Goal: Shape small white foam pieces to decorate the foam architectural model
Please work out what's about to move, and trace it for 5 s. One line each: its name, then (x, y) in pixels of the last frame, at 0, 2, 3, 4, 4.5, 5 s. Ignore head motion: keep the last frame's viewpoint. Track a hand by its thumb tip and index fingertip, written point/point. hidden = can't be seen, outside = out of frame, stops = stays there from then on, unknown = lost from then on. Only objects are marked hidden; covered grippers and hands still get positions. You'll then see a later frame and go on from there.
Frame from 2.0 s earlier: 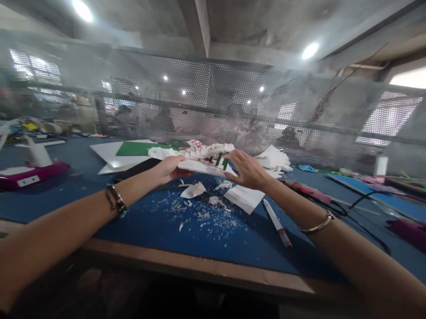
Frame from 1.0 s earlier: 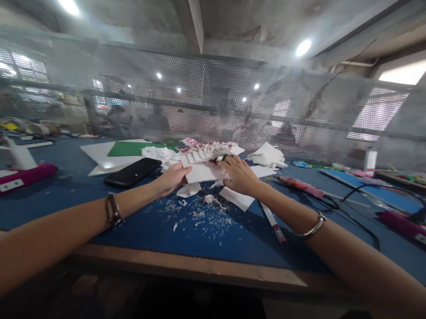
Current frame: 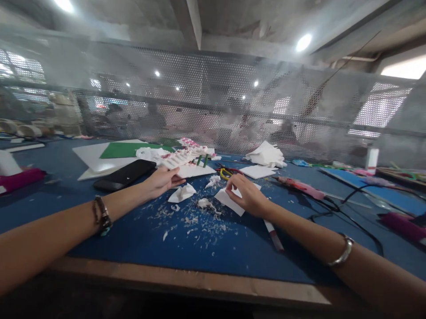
white foam architectural model with pink and green details: (190, 161) (194, 126) stops
crumpled thin white sheet: (182, 192) (182, 175) (223, 139) (218, 133) (213, 145) (219, 142)
left hand: (181, 170)/(179, 169) (179, 168)/(176, 177) (218, 135)/(208, 151) (206, 135)/(198, 148) (210, 138)/(208, 145) (217, 138)/(215, 141)
right hand: (227, 188)/(227, 192) (239, 198)/(243, 211) (230, 141)/(220, 134) (237, 125)/(230, 131) (222, 147)/(217, 140) (226, 136)/(224, 137)

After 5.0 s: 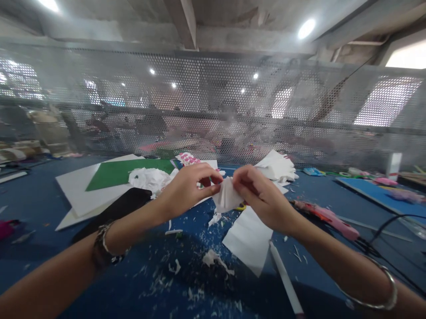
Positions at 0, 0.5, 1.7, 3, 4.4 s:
crumpled thin white sheet: (227, 196) (219, 200) (221, 173) (227, 201) (223, 187)
left hand: (223, 187)/(220, 187) (227, 185)/(229, 177) (200, 163)/(189, 177) (211, 203)/(218, 194) (214, 208)/(225, 198)
right hand: (235, 185)/(233, 186) (228, 193)/(228, 192) (251, 162)/(250, 185) (245, 172)/(252, 186) (230, 180)/(224, 185)

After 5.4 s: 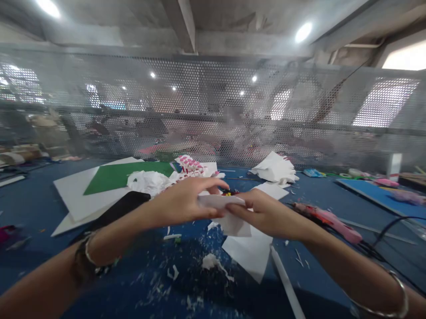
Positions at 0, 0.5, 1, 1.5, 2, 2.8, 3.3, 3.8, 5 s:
crumpled thin white sheet: (228, 213) (215, 219) (216, 221) (213, 221) (213, 225) (216, 225) (210, 251) (218, 235) (215, 261)
left hand: (221, 208)/(225, 189) (228, 200)/(218, 217) (224, 212)/(226, 218) (222, 196)/(204, 214) (224, 209)/(222, 210) (222, 201)/(223, 207) (222, 213)/(225, 222) (216, 278)/(227, 231) (201, 291)/(195, 297)
right hand: (227, 204)/(235, 221) (234, 200)/(237, 196) (238, 214)/(226, 213) (232, 213)/(227, 201) (225, 207)/(240, 224) (225, 208)/(244, 228) (229, 224)/(221, 226) (230, 234)/(232, 240) (218, 304)/(218, 300)

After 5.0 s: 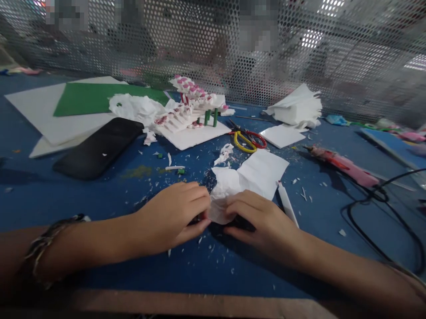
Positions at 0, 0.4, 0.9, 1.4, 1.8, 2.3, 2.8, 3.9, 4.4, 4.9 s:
crumpled thin white sheet: (224, 193) (222, 192) (223, 191) (222, 192) (222, 191) (223, 189) (224, 191) (236, 209) (240, 214) (247, 224)
left hand: (208, 216)/(203, 219) (208, 214)/(200, 218) (203, 215)/(210, 219) (205, 222)/(202, 223) (211, 220)/(211, 218) (212, 212)/(201, 219) (205, 213)/(213, 213) (246, 194)/(244, 201) (247, 195)/(245, 202) (248, 199)/(245, 209)
right hand: (226, 226)/(225, 223) (226, 214)/(229, 222) (229, 215)/(226, 220) (229, 219)/(228, 224) (231, 214)/(227, 219) (230, 214)/(227, 217) (234, 217)/(226, 221) (256, 201)/(248, 199) (248, 216)/(245, 200) (250, 210)/(247, 207)

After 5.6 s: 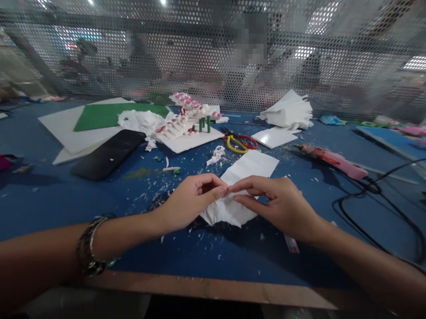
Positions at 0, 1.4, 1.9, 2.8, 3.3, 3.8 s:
crumpled thin white sheet: (228, 209) (236, 211) (238, 220) (241, 219) (235, 217) (236, 216)
left hand: (230, 190)/(228, 198) (232, 194)/(233, 199) (232, 194)/(228, 196) (236, 198)/(230, 201) (232, 194)/(232, 195) (235, 199)/(233, 200)
right hand: (237, 197)/(229, 194) (241, 194)/(244, 197) (238, 199)/(242, 201) (243, 195)/(243, 191) (237, 203)/(230, 199) (240, 200)/(236, 203)

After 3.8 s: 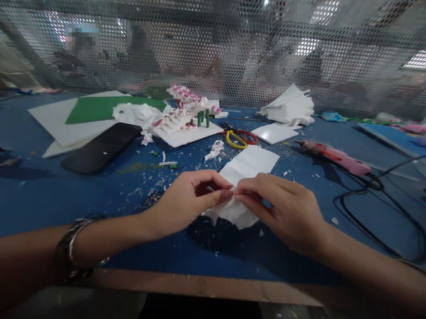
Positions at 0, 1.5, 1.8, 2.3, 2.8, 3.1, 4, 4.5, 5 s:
crumpled thin white sheet: (234, 212) (243, 210) (238, 221) (239, 216) (237, 223) (235, 224) (237, 211) (241, 215) (237, 221)
left hand: (233, 194)/(232, 195) (231, 194)/(235, 197) (230, 198)/(237, 198) (231, 199)/(234, 203) (229, 202)/(239, 206) (233, 207)/(236, 207) (230, 192)/(232, 191) (230, 194)/(228, 192) (233, 201)/(228, 204)
right hand: (239, 195)/(235, 198) (237, 194)/(240, 197) (242, 204)/(242, 206) (239, 203)/(241, 206) (239, 207)/(242, 211) (238, 203)/(239, 205) (248, 195)/(241, 196) (252, 196)/(237, 209) (232, 209)/(222, 202)

